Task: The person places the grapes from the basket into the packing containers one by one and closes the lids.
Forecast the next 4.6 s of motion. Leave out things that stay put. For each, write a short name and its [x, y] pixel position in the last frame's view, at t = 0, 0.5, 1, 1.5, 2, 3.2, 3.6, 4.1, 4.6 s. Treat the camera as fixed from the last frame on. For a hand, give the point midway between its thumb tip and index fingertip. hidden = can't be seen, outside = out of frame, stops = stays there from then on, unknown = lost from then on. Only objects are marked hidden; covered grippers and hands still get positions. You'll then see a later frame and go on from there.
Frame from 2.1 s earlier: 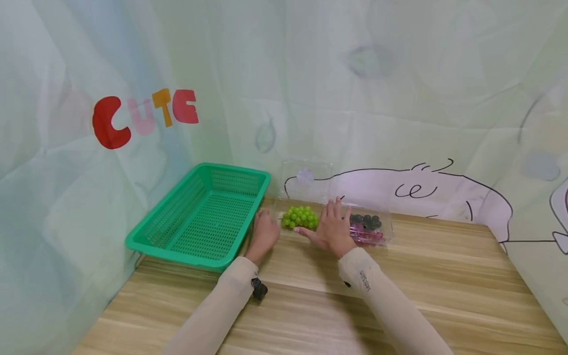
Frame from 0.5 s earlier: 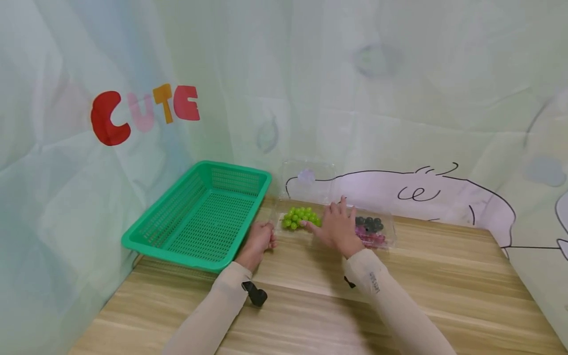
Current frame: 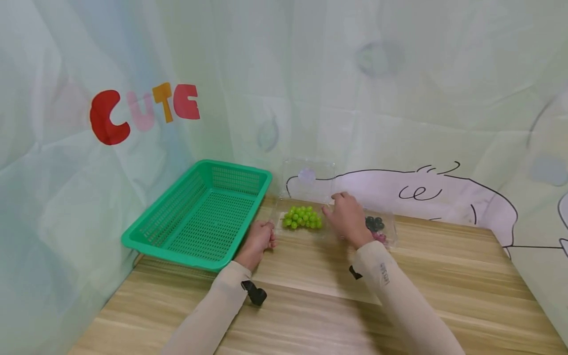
right hand: [317, 202] [324, 195] [324, 192] [320, 192] [320, 193] [320, 191] [321, 188] stops

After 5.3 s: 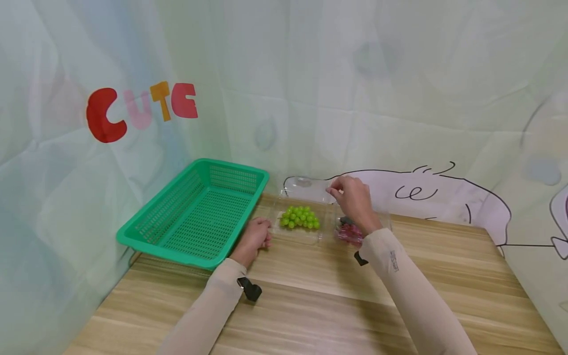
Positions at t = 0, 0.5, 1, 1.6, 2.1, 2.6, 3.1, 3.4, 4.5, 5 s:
right hand: [317, 190] [318, 197] [317, 204] [316, 211] [316, 216] [315, 221] [316, 223] [315, 225] stops

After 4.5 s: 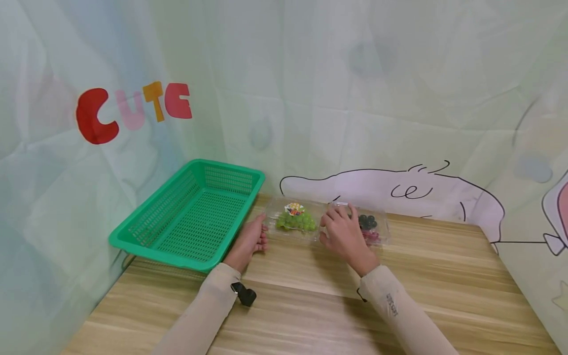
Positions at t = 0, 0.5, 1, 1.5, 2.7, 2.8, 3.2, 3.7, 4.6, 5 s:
right hand: [312, 228] [313, 229] [313, 229] [313, 230] [314, 230] [313, 230] [312, 232] [309, 234] [310, 234] [308, 241]

